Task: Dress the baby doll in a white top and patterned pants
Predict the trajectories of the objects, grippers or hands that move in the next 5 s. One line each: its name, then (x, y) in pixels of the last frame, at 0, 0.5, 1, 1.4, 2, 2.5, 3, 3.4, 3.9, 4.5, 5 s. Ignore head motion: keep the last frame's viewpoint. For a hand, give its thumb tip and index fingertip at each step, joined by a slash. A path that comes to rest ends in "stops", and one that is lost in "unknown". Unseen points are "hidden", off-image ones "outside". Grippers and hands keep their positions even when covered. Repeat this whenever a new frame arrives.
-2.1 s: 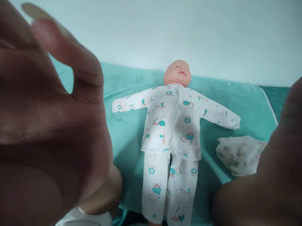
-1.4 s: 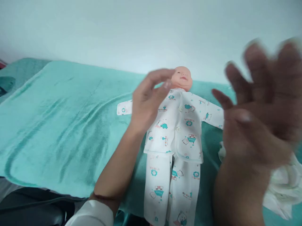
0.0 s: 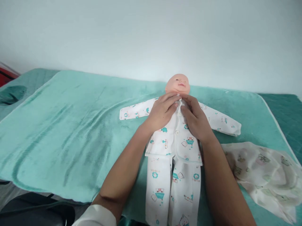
white baby top with teal prints: (176, 129) (177, 129) (176, 129) (175, 129) (175, 129) (175, 129) (175, 129) (176, 128) (176, 127) (178, 127) (177, 120)
left hand: (177, 103)/(184, 99) (178, 105)/(185, 101) (178, 105)/(187, 102) (180, 105)/(184, 102) (178, 104)/(184, 105) (179, 104)/(183, 103) (180, 106)/(181, 107) (181, 116)/(180, 118) (177, 117)/(179, 118) (182, 118)/(174, 117) (178, 138)/(176, 135)
right hand: (183, 108)/(180, 96) (184, 107)/(180, 97) (185, 107)/(181, 100) (185, 106)/(185, 101) (185, 106)/(185, 101) (185, 107)/(184, 102) (187, 105)/(184, 99) (182, 110)/(180, 114) (183, 114)/(183, 120) (191, 108)/(191, 115) (182, 123)/(183, 129)

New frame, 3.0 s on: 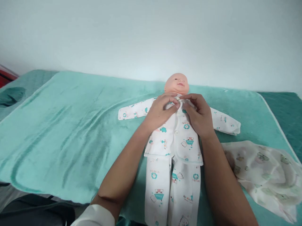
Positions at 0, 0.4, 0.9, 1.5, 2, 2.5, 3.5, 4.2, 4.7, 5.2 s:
white baby top with teal prints: (175, 129) (174, 130) (174, 132) (174, 132) (172, 131) (172, 131) (175, 125) (176, 122) (150, 126) (149, 128)
left hand: (178, 105)/(180, 106) (180, 115)/(179, 117) (176, 117)/(178, 118) (180, 117)/(172, 116) (176, 138)/(174, 135) (177, 134)/(173, 135) (155, 105)/(154, 99) (144, 101)/(146, 98) (146, 101)/(148, 103) (143, 102)/(146, 99)
right hand: (185, 104)/(183, 98) (180, 109)/(178, 114) (182, 113)/(181, 119) (190, 107)/(190, 115) (180, 122)/(182, 128) (181, 131)/(179, 129) (197, 113)/(197, 104) (203, 103)/(199, 99) (151, 107)/(151, 104) (151, 110)/(152, 102)

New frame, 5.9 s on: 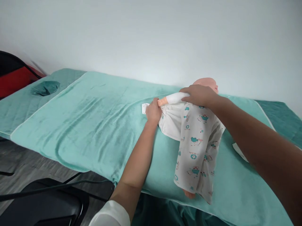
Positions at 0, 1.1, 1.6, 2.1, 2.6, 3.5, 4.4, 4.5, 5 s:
baby doll with white cloth body: (202, 114) (191, 114) (189, 114) (186, 114) (186, 112) (185, 110) (188, 112) stops
white baby top with teal prints: (171, 120) (181, 122) (235, 130) (238, 131) (242, 130) (245, 123) (249, 126) (248, 126) (246, 123)
left hand: (157, 104)/(159, 101) (161, 109)/(162, 98) (216, 110)/(214, 113) (212, 112)/(209, 110) (209, 109)/(209, 108) (203, 105)/(206, 103) (201, 105)/(205, 104) (201, 105)/(204, 104) (202, 107)/(206, 104)
right hand: (183, 99)/(180, 96) (214, 112)/(213, 106) (217, 111)/(212, 105) (213, 111)/(215, 103) (210, 111)/(215, 102) (224, 112)/(220, 105) (230, 111)/(231, 107) (229, 111)/(231, 107) (236, 108)/(235, 105)

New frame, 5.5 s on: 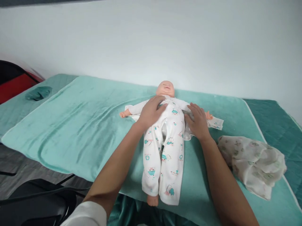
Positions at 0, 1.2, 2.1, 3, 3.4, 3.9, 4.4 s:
white baby pants with teal prints: (164, 149) (159, 155) (162, 160) (163, 141) (163, 149) (163, 150) (163, 156)
left hand: (166, 105)/(168, 101) (153, 113)/(149, 114) (149, 129)/(144, 133) (152, 112)/(150, 112) (152, 129)/(148, 132) (150, 128)/(148, 131) (150, 141)/(146, 145)
right hand: (186, 115)/(186, 107) (177, 115)/(181, 125) (179, 129)/(182, 131) (174, 129)/(179, 117) (179, 129)/(181, 129) (177, 139)/(182, 142) (174, 145)/(175, 140)

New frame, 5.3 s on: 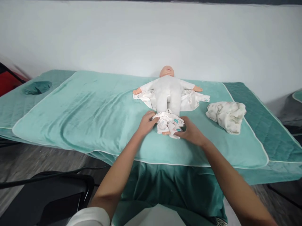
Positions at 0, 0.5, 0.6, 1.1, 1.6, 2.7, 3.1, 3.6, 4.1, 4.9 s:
baby doll with white cloth body: (168, 89) (168, 89) (168, 89) (168, 89) (168, 89) (166, 90) (166, 86) (124, 80) (116, 81) (119, 84)
white baby top with teal prints: (188, 99) (188, 99) (188, 99) (188, 99) (188, 99) (188, 99) (188, 99) (188, 99) (188, 99) (176, 110)
white baby pants with teal prints: (169, 124) (172, 136) (173, 135) (183, 159) (179, 150) (141, 116) (141, 116) (141, 116) (141, 116) (157, 116)
left hand: (159, 118)/(156, 121) (160, 118)/(156, 119) (160, 116)/(156, 115) (87, 20)/(107, 63) (148, 126)/(116, 114) (158, 101)/(157, 98) (161, 82)/(163, 86) (116, 79)/(121, 85) (108, 84)/(107, 86) (157, 106)/(161, 97)
right hand: (174, 133)/(177, 120) (190, 141)/(185, 130) (197, 146)/(189, 130) unknown

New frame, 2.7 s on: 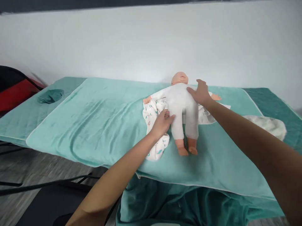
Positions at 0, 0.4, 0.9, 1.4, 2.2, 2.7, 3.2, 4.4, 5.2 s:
baby doll with white cloth body: (182, 102) (182, 98) (136, 91) (128, 92) (130, 93) stops
white baby top with teal prints: (204, 114) (204, 114) (204, 114) (204, 114) (197, 129) (189, 127) (163, 121) (161, 136) hidden
white baby pants with teal prints: (154, 129) (154, 129) (154, 129) (154, 129) (180, 142) (186, 151) (152, 138) (158, 150) hidden
left hand: (174, 115)/(172, 111) (178, 94)/(179, 96) (128, 89)/(132, 95) (118, 95)/(117, 96) (178, 127)/(183, 117) (170, 119)/(175, 103) (143, 147)/(149, 128) (158, 147)/(143, 118) unknown
right hand: (186, 89)/(194, 80) (179, 78)/(182, 79) (137, 74)/(141, 73) (148, 80)/(152, 83) (189, 107)/(180, 108) (198, 141)/(194, 125) (155, 129)/(150, 114) (170, 144)/(153, 132) (167, 146)/(164, 145)

